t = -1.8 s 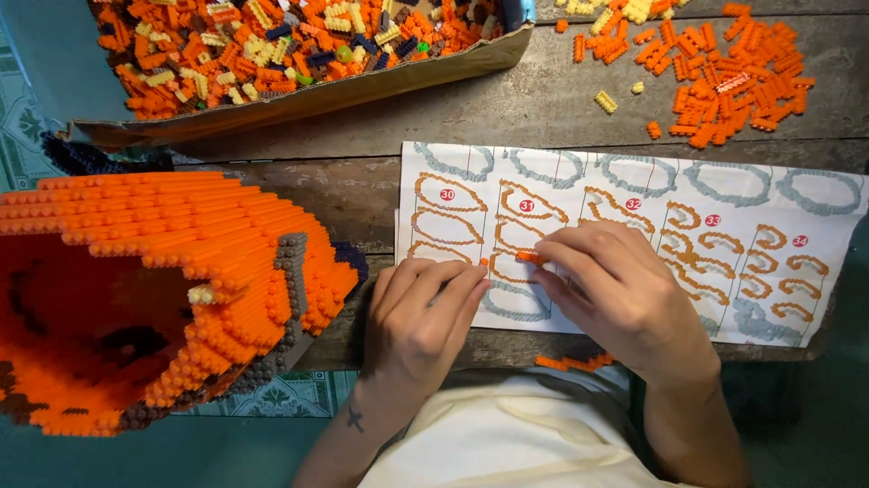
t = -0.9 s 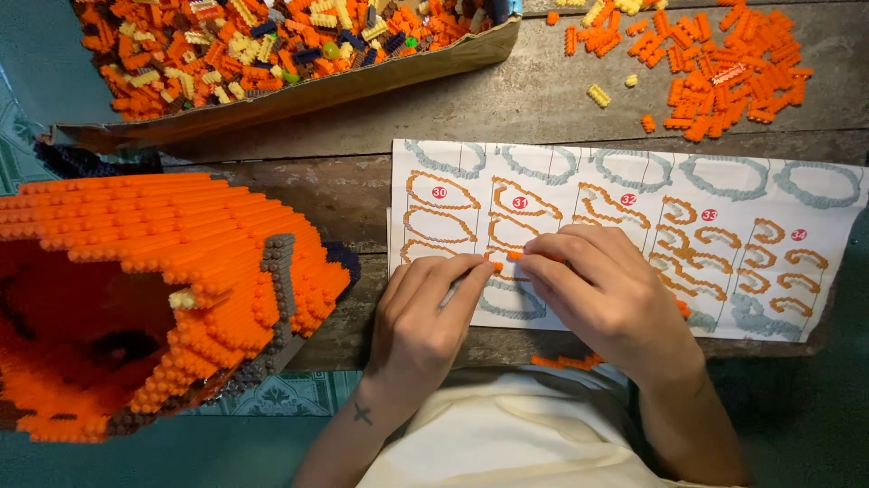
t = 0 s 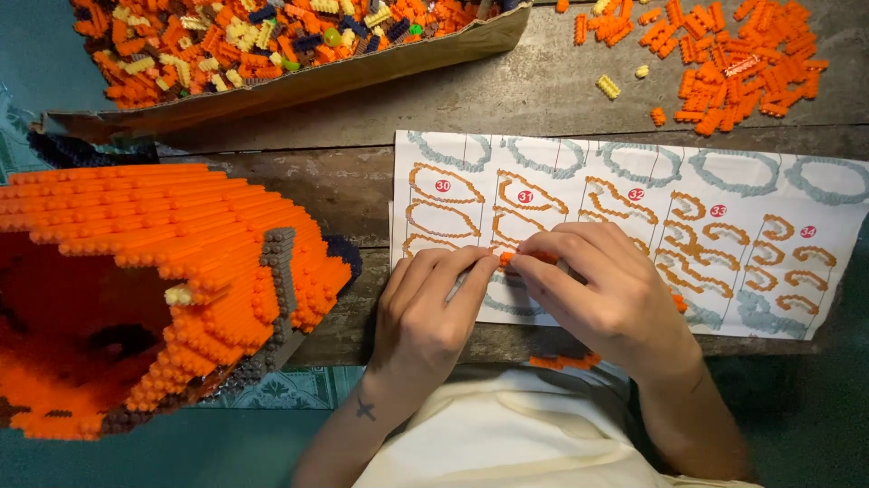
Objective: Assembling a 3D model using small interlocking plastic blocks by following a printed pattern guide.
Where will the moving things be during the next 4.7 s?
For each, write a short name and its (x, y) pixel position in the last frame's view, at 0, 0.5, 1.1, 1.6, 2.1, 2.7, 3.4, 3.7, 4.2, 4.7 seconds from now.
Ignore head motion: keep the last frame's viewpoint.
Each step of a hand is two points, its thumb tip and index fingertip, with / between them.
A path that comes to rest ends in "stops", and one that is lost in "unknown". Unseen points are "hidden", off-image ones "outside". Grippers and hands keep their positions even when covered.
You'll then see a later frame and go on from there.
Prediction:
curved chain of orange blocks: (570, 362) (570, 361) (569, 363) (571, 366) (601, 312) (606, 282) (599, 268) (632, 280) (644, 273) (612, 269)
small orange block: (657, 117) (657, 117) (657, 117) (657, 117) (657, 117) (657, 118) (646, 240) hidden hidden hidden
left hand: (485, 263)/(492, 256) (490, 262)/(493, 256) (492, 263)/(497, 255) (487, 274)/(493, 259) (500, 270)/(497, 242) (477, 269)/(493, 242) (516, 333)/(512, 309) (521, 330)/(529, 306) (544, 325)/(543, 294) (455, 315)/(518, 308)
right hand: (527, 271)/(519, 260) (528, 275)/(514, 258) (527, 270)/(517, 257) (541, 261)/(533, 259) (589, 224)/(603, 209) (660, 131)/(664, 106) (629, 255)/(630, 227) (631, 262)/(636, 250) (635, 257)/(641, 246) (621, 301)/(601, 287)

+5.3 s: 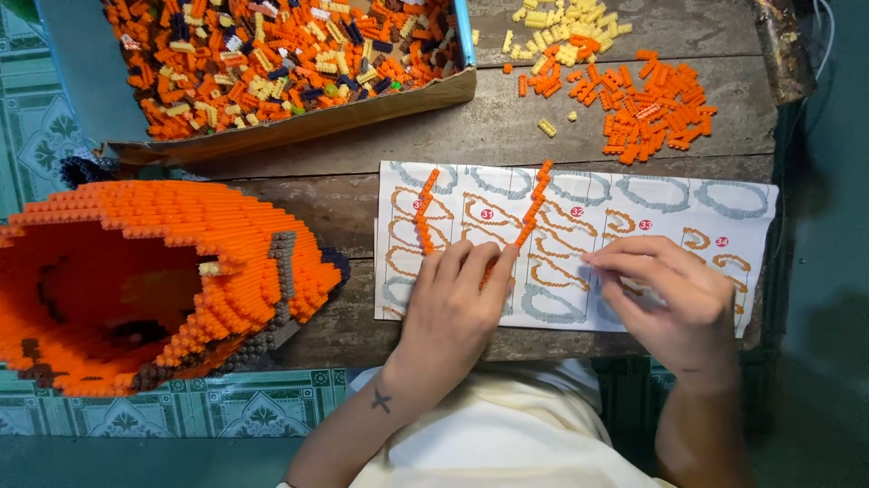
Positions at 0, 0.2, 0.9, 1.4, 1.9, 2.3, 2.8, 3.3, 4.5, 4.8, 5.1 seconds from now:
curved chain of orange blocks: (525, 228) (532, 257) (441, 275) (438, 276) (479, 284) (485, 293) (516, 294) (529, 345) (559, 216) (551, 219) (552, 217)
small orange block: hidden hidden (552, 260) (549, 260) (549, 258) (539, 239) (523, 215) (491, 234) hidden hidden hidden
left hand: (505, 277)/(511, 243) (487, 299)/(501, 275) (523, 294)/(537, 273) (519, 296)/(534, 275) (448, 283)/(458, 252) (446, 304)/(443, 283) (507, 321)/(500, 310) (479, 258)/(480, 226) (499, 280)/(478, 275) (470, 286)/(464, 282) (475, 293)/(474, 283)
right hand: (597, 271)/(593, 260) (600, 261)/(599, 258) (565, 278)/(561, 268) (561, 275)/(556, 264) (553, 280)/(557, 267) (551, 256)/(552, 242) (511, 255)/(528, 212) (504, 256)/(501, 237) (622, 102)/(626, 94) (624, 107)/(626, 100) (627, 115)/(626, 107)

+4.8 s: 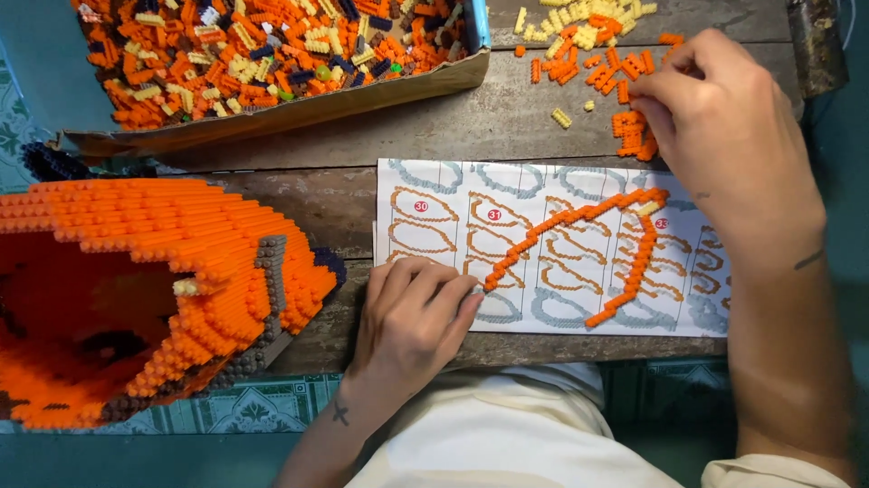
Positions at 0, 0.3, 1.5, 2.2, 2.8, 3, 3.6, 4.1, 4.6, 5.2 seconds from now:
curved chain of orange blocks: (563, 220) (565, 217) (571, 220) (574, 220) (572, 220) (572, 220) (575, 221) (564, 228) (537, 290) (569, 299)
long pale yellow block: (561, 118) (561, 118) (561, 118) (561, 118) (561, 118) (561, 118) (561, 118) (545, 116) (535, 305) (498, 297)
left hand: (475, 291)/(469, 287) (480, 299)/(479, 288) (489, 313)/(495, 297) (488, 315)/(497, 296) (488, 319)/(496, 296) (488, 317)/(495, 297) (486, 317)/(492, 295) (489, 283)/(492, 289) (476, 297)/(488, 288) (475, 298)/(480, 283)
right hand: (642, 96)/(645, 88) (647, 106)/(646, 97) (527, 300)/(530, 289) (507, 303)/(512, 302) (507, 301)/(509, 300) (509, 304)/(510, 303) (510, 308)/(506, 303) (548, 119)/(549, 112) (562, 330)/(539, 308) (504, 314)/(504, 302)

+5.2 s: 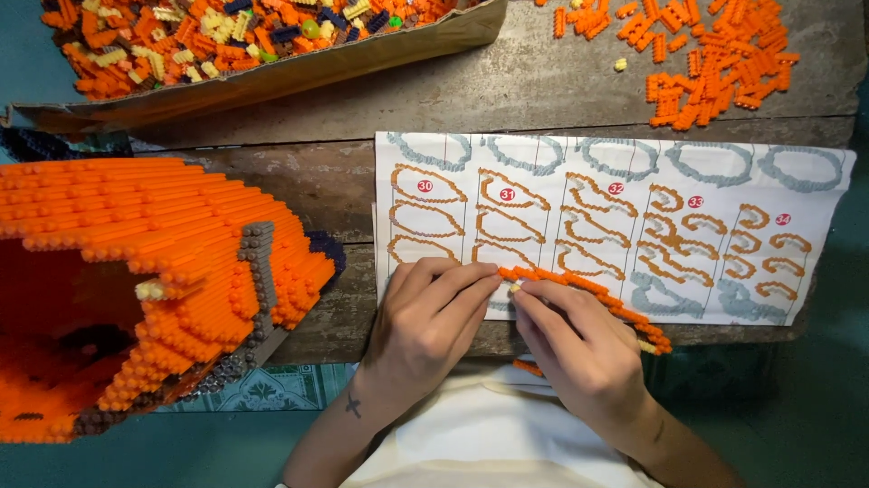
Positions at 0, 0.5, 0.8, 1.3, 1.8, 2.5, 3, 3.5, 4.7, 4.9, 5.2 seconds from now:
curved chain of orange blocks: (592, 289) (590, 287) (589, 287) (577, 280) (614, 290) (635, 224) stops
long pale yellow block: (515, 287) (504, 286) (506, 286) (509, 287) (550, 300) (564, 207) stops
left hand: (490, 290)/(496, 273) (486, 288)/(496, 276) (485, 289)/(495, 278) (483, 291)/(495, 277) (464, 266)/(471, 265) (462, 268)/(472, 264) (467, 268)/(475, 265) (462, 274)/(473, 272) outside outside (432, 425)/(433, 391)
right hand: (522, 307)/(522, 293) (512, 301)/(509, 289) (513, 301)/(507, 286) (585, 306)/(593, 277) (638, 294)/(637, 285) (700, 225)/(698, 222) (723, 229)/(720, 224) (713, 226)/(711, 222) (706, 233)/(702, 229) (703, 238)/(702, 230) (696, 244)/(699, 226)

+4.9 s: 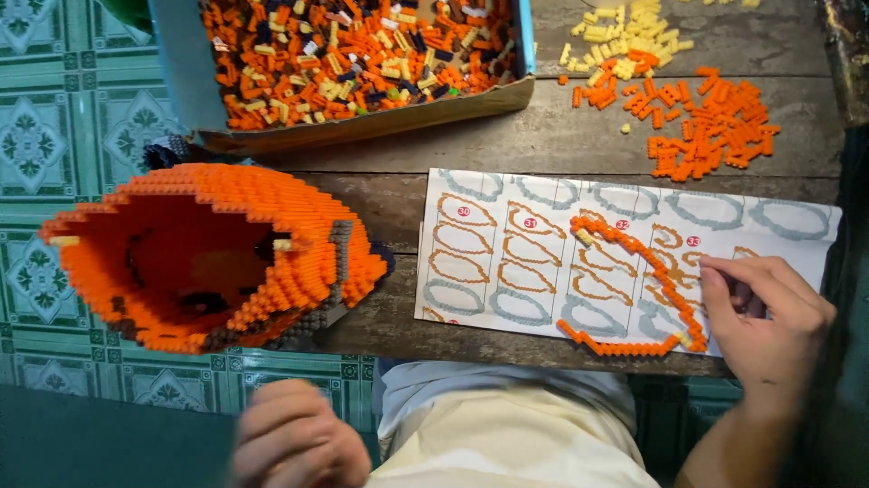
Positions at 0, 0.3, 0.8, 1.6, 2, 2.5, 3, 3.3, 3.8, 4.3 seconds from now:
curved chain of orange blocks: (646, 253) (646, 253) (640, 252) (632, 250) (628, 252) (625, 250) (634, 255) (640, 261) (631, 262) (607, 248)
long pale yellow block: (584, 236) (584, 236) (574, 237) (560, 238) (558, 241) (557, 244) (559, 254) (555, 254) (554, 279) (552, 305)
left hand: (331, 432)/(342, 428) (460, 375)/(462, 353) (482, 309)/(483, 295) (568, 327)/(572, 304) (569, 327)/(565, 331) (571, 327)/(567, 332) (585, 341)/(590, 342) (538, 269)/(567, 248) (534, 283)/(547, 279) (553, 307)/(544, 300)
right hand: (708, 268)/(708, 262) (702, 273)/(704, 257) (650, 272)/(662, 256) (661, 199)/(662, 178) (651, 106)/(650, 84) (652, 108)/(661, 95) (667, 94)/(668, 84) (673, 103)/(673, 81) (574, 84)/(586, 69) (578, 67)/(587, 67)

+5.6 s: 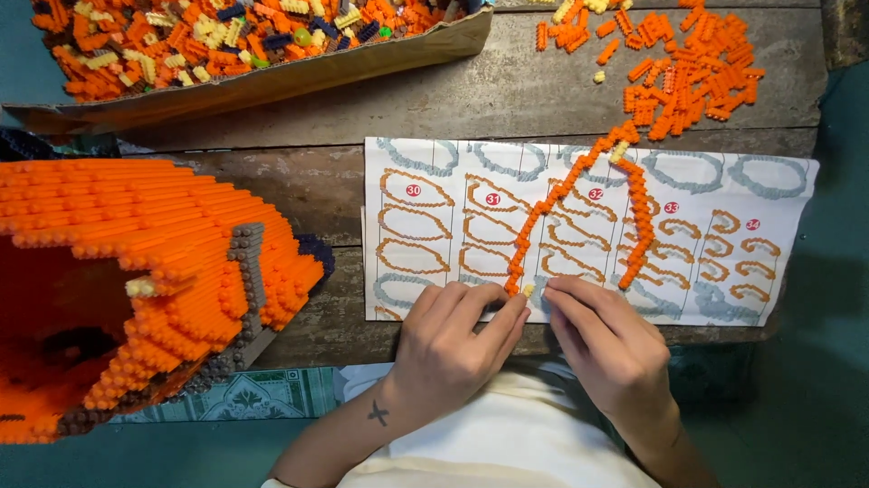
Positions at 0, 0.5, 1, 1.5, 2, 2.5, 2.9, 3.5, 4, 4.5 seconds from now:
right hand: (554, 306)/(551, 293) (539, 300)/(543, 299) (535, 308)/(536, 301) (562, 320)/(547, 331) (548, 314)/(537, 295) (540, 308)/(539, 288) (537, 304)/(544, 302) stops

